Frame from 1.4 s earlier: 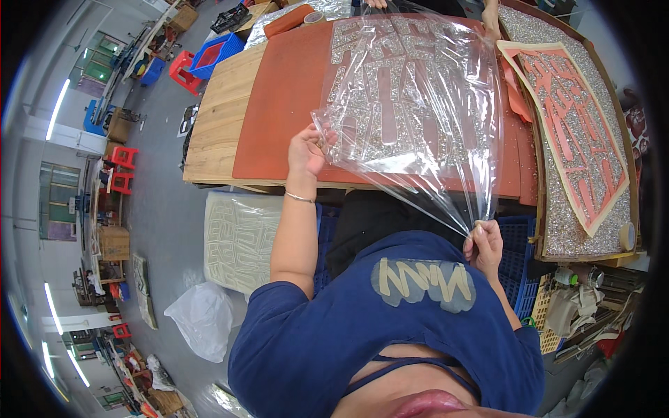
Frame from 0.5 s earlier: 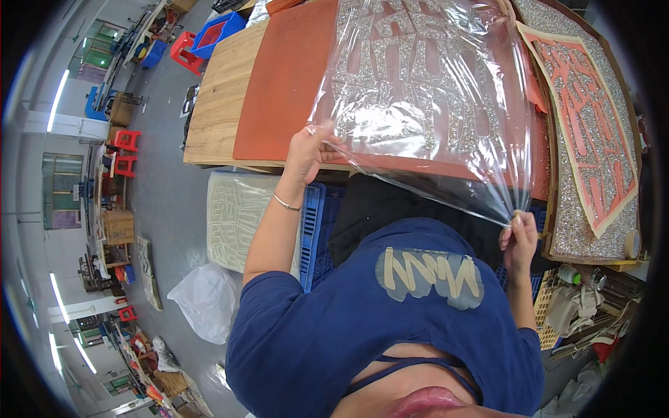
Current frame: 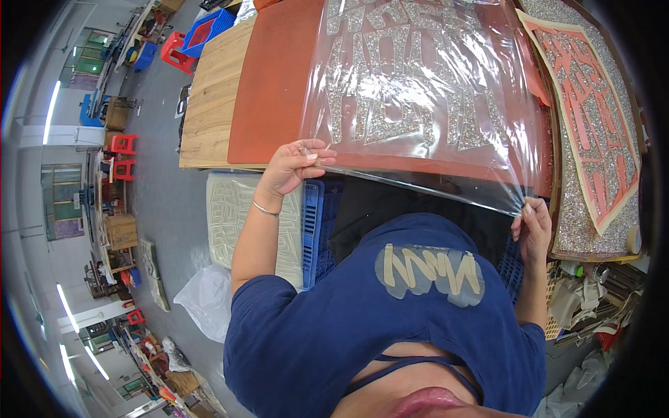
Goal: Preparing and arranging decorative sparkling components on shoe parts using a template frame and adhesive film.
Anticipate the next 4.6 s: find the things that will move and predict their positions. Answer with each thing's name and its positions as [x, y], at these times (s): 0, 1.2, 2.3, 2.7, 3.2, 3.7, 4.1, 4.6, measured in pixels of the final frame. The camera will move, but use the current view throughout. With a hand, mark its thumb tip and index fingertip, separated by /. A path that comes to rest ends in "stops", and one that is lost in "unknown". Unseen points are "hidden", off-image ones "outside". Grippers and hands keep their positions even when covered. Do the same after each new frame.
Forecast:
clear plastic film: [423, 89] [414, 85] [412, 79] stops
left hand: [313, 156]/[323, 146] [311, 150]/[310, 147] [327, 141]/[309, 136] [315, 137]/[284, 122] [345, 74]/[321, 65] [349, 165]/[325, 146] [316, 201]/[296, 198] [281, 211]/[284, 212]
right hand: [529, 205]/[525, 202] [507, 164]/[510, 156] [475, 147]/[490, 123] [471, 154]/[499, 126] [464, 56]/[471, 42] [410, 175]/[408, 140] [433, 172]/[426, 159] [436, 171]/[428, 159]

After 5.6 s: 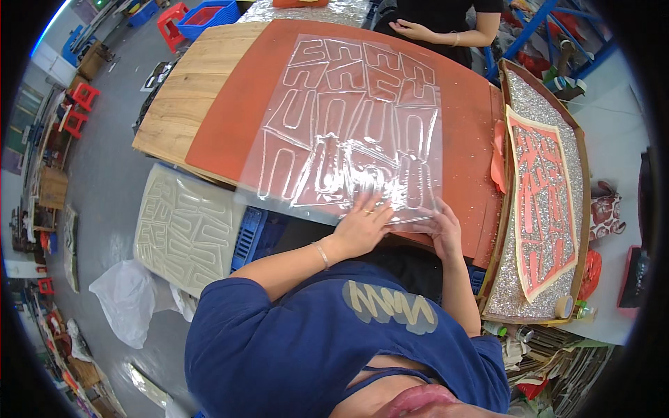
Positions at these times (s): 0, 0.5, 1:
clear sheet with shoe-part outlines: [350, 127] [375, 134] [382, 127]
left hand: [388, 232]/[391, 209] [355, 213]/[365, 193] [376, 212]/[380, 192]
right hand: [439, 208]/[432, 196] [449, 204]/[445, 193] [450, 207]/[452, 196]

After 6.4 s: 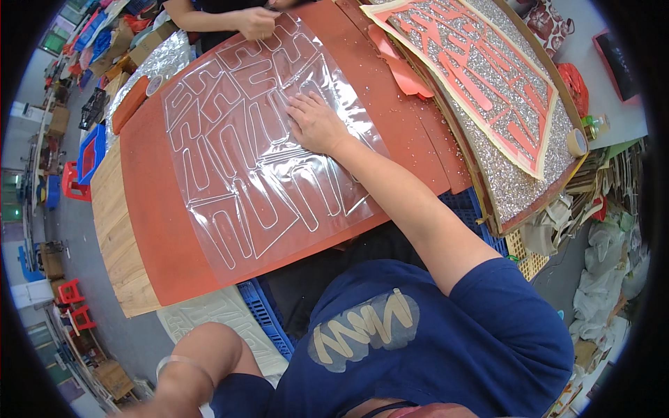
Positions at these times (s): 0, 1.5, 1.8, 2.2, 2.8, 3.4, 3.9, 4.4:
clear backing film: hidden [239, 135] [239, 135] [239, 135] [241, 140] [261, 136] stops
right hand: [293, 122]/[289, 108] [297, 120]/[293, 111] [300, 119]/[290, 107] [273, 106]/[255, 78] [235, 111]/[227, 87] [242, 112]/[234, 97] [248, 112]/[239, 103] [246, 116]/[237, 109]

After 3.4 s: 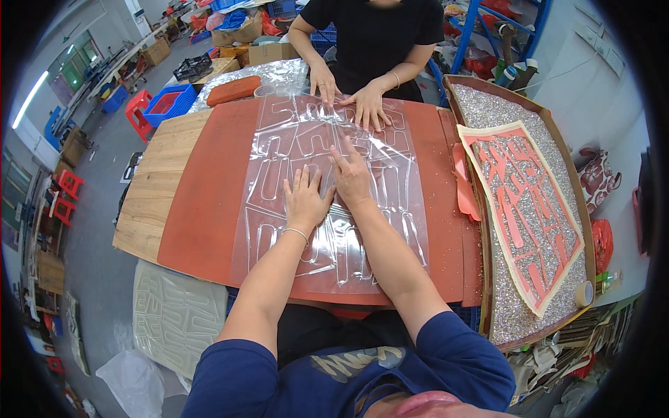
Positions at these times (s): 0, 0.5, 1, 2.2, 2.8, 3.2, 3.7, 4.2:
right hand: [334, 160]/[335, 144] [337, 163]/[334, 152] [333, 165]/[329, 156] [319, 176]/[318, 171] [330, 193]/[327, 189] [329, 192]/[325, 186] [356, 205]/[355, 200] [371, 214]/[368, 207]

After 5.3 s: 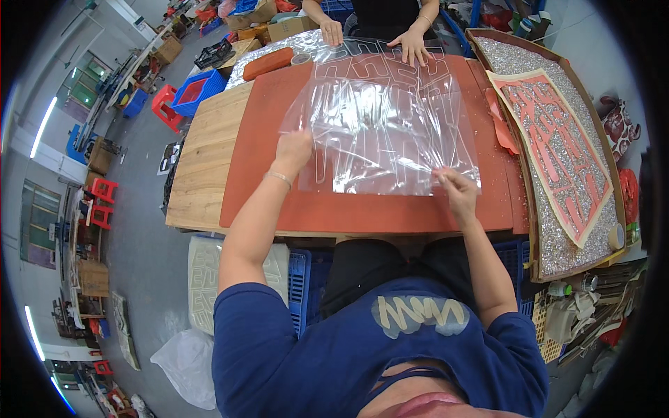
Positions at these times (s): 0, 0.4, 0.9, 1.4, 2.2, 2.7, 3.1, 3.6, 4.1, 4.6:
clear sheet with shoe-part outlines: [382, 115] [384, 130] stops
clear backing film: [378, 136] [368, 219] [377, 234] [386, 213] [322, 246] [291, 253] [224, 326] [185, 327] [218, 177] [220, 171]
left hand: [303, 140]/[303, 141] [300, 263]/[298, 261] [294, 264]/[270, 245] [395, 266]/[404, 242] [259, 330]/[249, 310] [193, 328]/[191, 315] [188, 402]/[186, 395] [106, 342]/[106, 337] [135, 100]/[124, 92] [273, 219]/[268, 221]
right hand: [440, 176]/[436, 172] [444, 283]/[441, 282] [436, 295]/[428, 290] [447, 178]/[453, 142] [436, 200]/[425, 178] [412, 238]/[401, 216] [305, 341]/[299, 337] [259, 310]/[265, 314] [274, 191]/[276, 201] [283, 199]/[283, 194]

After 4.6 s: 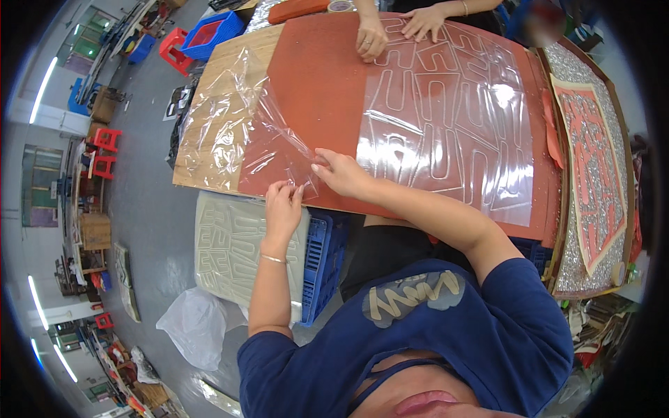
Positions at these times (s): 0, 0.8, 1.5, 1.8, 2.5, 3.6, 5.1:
left hand: [304, 189]/[297, 190] [361, 177]/[344, 166] [364, 181]/[359, 173] [363, 184]/[362, 178] [367, 184]/[367, 184] [374, 184]/[364, 169] [377, 152]/[387, 128]
right hand: [319, 169]/[319, 161] [523, 206]/[537, 190] [400, 115]/[396, 106] [395, 114]/[388, 105] [408, 95]/[409, 96] [479, 64]/[468, 55] [395, 229]/[393, 227]

